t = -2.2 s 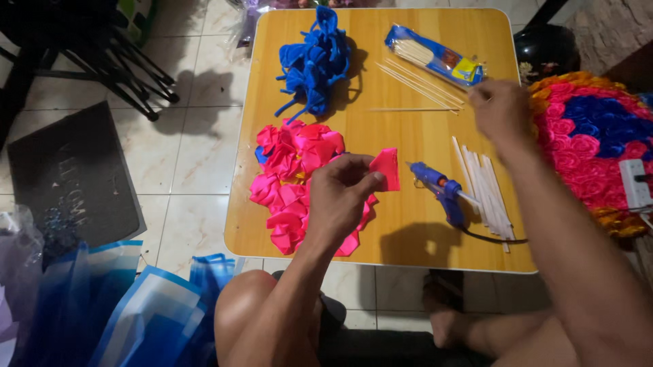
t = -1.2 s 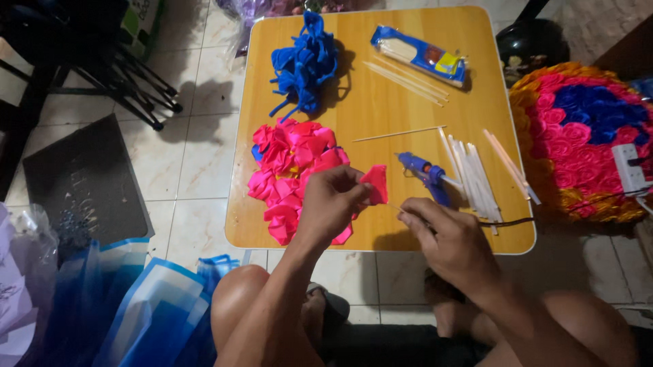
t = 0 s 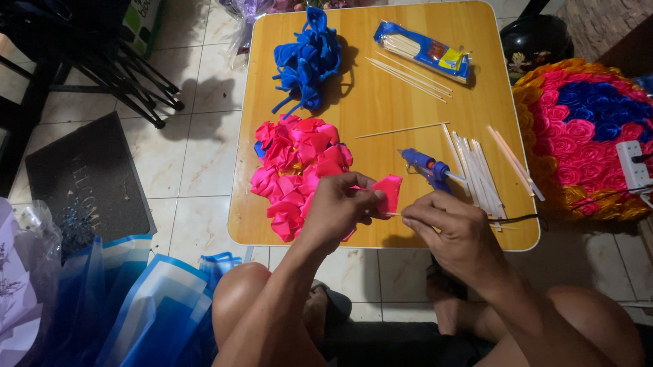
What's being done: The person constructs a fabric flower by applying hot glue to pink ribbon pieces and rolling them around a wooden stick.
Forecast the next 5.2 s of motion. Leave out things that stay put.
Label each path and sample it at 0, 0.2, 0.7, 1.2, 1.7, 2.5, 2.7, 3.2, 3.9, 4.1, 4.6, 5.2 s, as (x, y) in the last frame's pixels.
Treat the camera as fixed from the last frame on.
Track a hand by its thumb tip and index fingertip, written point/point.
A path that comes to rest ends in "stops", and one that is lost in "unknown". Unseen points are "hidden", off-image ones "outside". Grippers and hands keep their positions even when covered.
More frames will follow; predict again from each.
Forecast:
thin wooden stick: (402, 215) (403, 208) (405, 221) (414, 251) (413, 261) (409, 250) (409, 250) (394, 220) (392, 219) (394, 216) stops
left hand: (384, 195)/(380, 191) (372, 206)/(370, 177) (383, 207)/(375, 193) (383, 203)/(382, 188) (381, 201)/(379, 185) (386, 201)/(378, 186) (385, 199)/(378, 186) (384, 201)/(378, 188) (382, 194)/(380, 186) (388, 202)/(381, 184) stops
right hand: (406, 216)/(399, 216) (409, 212)/(400, 209) (401, 220)/(395, 216) (394, 223)/(394, 215) (392, 225)/(389, 217) (391, 222)/(389, 213) (389, 224)/(387, 213) (393, 221)/(388, 217) (396, 218)/(389, 216) stops

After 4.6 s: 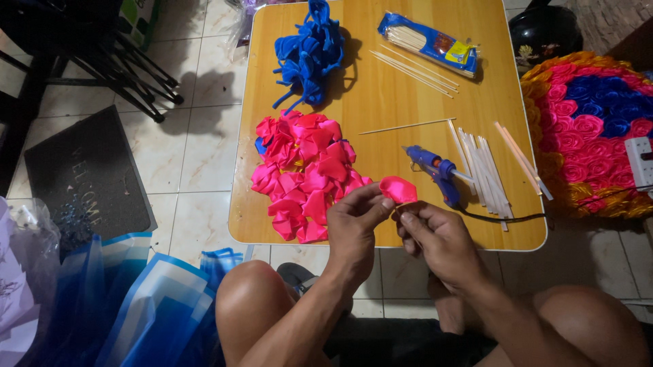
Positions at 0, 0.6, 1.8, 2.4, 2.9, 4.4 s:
thin wooden stick: (398, 211) (395, 211) (396, 209) (395, 211) (399, 215) (418, 248)

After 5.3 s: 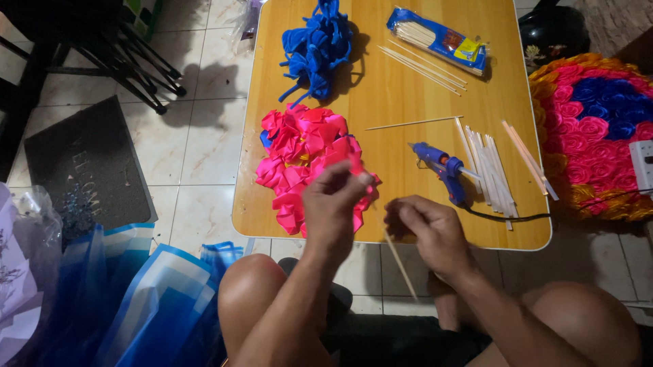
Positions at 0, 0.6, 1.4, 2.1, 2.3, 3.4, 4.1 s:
blue hot glue gun: (441, 162) (441, 162) (441, 162) (441, 162) (441, 162) (452, 164) (457, 173)
thin wooden stick: (393, 249) (350, 229) (351, 245) hidden hidden hidden hidden
pink ribbon petal: (356, 166) (349, 160) (342, 171) (359, 181) (367, 186) (347, 182) (346, 180)
pink ribbon petal: hidden hidden (388, 194) (392, 194) (395, 181) (379, 183) (380, 180)
left hand: (372, 175)/(359, 163) (347, 168)/(355, 160) (369, 176)/(367, 174) (385, 191)/(382, 189) (396, 198)/(390, 194) (373, 191)/(374, 191) (375, 187)/(374, 184)
right hand: (394, 208)/(384, 215) (356, 239)/(365, 231) (385, 206)/(386, 199) (396, 205)/(397, 208) (403, 197)/(402, 199) (445, 183)/(450, 196) (452, 188)/(469, 202)

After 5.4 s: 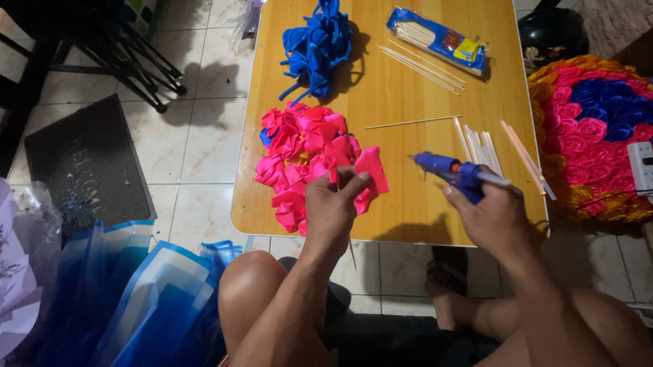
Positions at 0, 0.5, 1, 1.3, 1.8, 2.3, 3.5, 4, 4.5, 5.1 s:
blue hot glue gun: (454, 172) (434, 168) stops
thin wooden stick: (351, 250) hidden hidden hidden (511, 210) (431, 212) (417, 207) (412, 210) (411, 204) hidden
pink ribbon petal: (334, 174) (349, 182) (371, 187) (405, 205) (613, 161) (412, 206) (402, 188) (402, 187) (398, 180) (391, 185)
pink ribbon petal: (371, 171) (389, 183) (404, 197) (400, 194) (393, 190) (396, 189) (415, 180) (422, 188) (410, 177) (410, 185)
left hand: (368, 174)/(368, 174) (389, 185)/(383, 185) (399, 205)/(400, 202) (409, 217)/(407, 221) (391, 193)/(392, 200) (392, 190)/(393, 187) (412, 207)/(400, 180) (411, 202)/(397, 175) (410, 200)/(400, 177) (398, 199)/(394, 177)
right hand: (448, 189)/(461, 180) (425, 194)/(443, 168) (496, 173)/(502, 154) (399, 209)/(410, 203) (613, 158)/(588, 172) (421, 212)/(420, 199) (419, 211)/(419, 209) (413, 207)/(412, 216) (413, 210)/(412, 205) (405, 211)/(403, 211)

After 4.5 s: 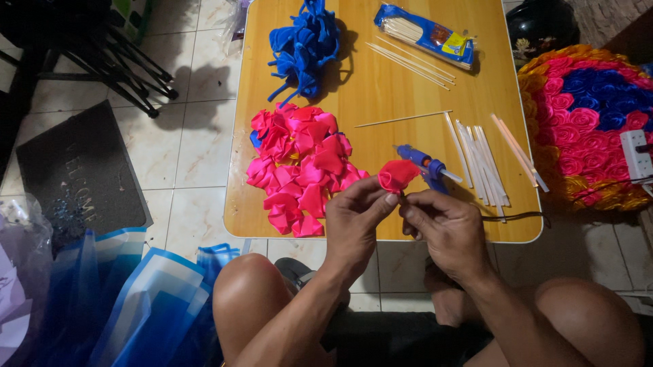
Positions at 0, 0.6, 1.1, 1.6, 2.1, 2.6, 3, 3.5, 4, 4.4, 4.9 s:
pink ribbon petal: (399, 174) (399, 183) (399, 180) (400, 184) (394, 185) (397, 185) (397, 187) (399, 192) (392, 197) (390, 206) (402, 192)
left hand: (399, 198)/(389, 175) (388, 198)/(383, 175) (396, 196)/(387, 175) (399, 204)/(388, 174) (395, 199)/(386, 174) (401, 205)/(389, 175) (404, 207)/(389, 177) (409, 214)/(398, 184) (408, 216)/(387, 182) (407, 221)/(385, 188) (403, 206)/(408, 188)
right hand: (403, 208)/(402, 203) (396, 209)/(393, 209) (400, 208)/(392, 211) (403, 207)/(395, 213) (399, 211)/(392, 216) (404, 207)/(392, 216) (406, 214)/(402, 207) (409, 211)/(404, 212) (409, 216)/(400, 216) (402, 219)/(393, 225) (404, 215)/(397, 215)

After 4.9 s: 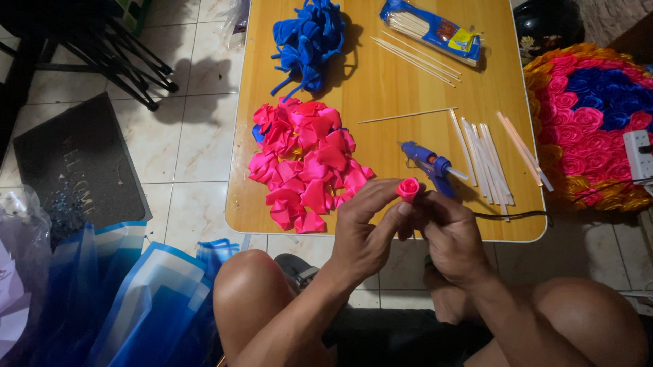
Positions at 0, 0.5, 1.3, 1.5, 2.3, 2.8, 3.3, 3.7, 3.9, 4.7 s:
blue hot glue gun: (430, 161) (430, 161) (430, 161) (430, 161) (432, 164) (466, 161) (459, 168) (452, 172) (447, 179) (444, 171)
thin wooden stick: hidden (357, 213) (360, 220) (366, 230) (367, 226) (362, 222) (368, 222) (365, 222) (365, 222) (370, 215)
pink ribbon petal: (408, 189) (326, 157) (351, 160) (376, 175) (366, 170) (357, 166) (363, 167) (362, 166) (361, 164) (355, 161)
pink ribbon petal: hidden hidden (393, 202) (404, 196) (386, 172) (375, 168) (381, 167) (377, 165) (377, 161) (374, 159)
left hand: (410, 203)/(415, 185) (335, 168)/(349, 167) (355, 173)/(363, 174) (380, 185)/(384, 182) (370, 181)/(377, 180) (364, 176)/(366, 170) (370, 177)/(372, 171) (372, 177)/(372, 169) (372, 176)/(372, 164) (362, 172)/(362, 161)
right hand: (409, 212)/(402, 212) (374, 221)/(365, 208) (392, 202)/(390, 200) (412, 199)/(410, 176) (433, 192)/(447, 162) (459, 180)/(449, 178) (455, 187)/(450, 194) (443, 192)/(463, 211) (446, 202)/(457, 211) (437, 193)/(448, 186)

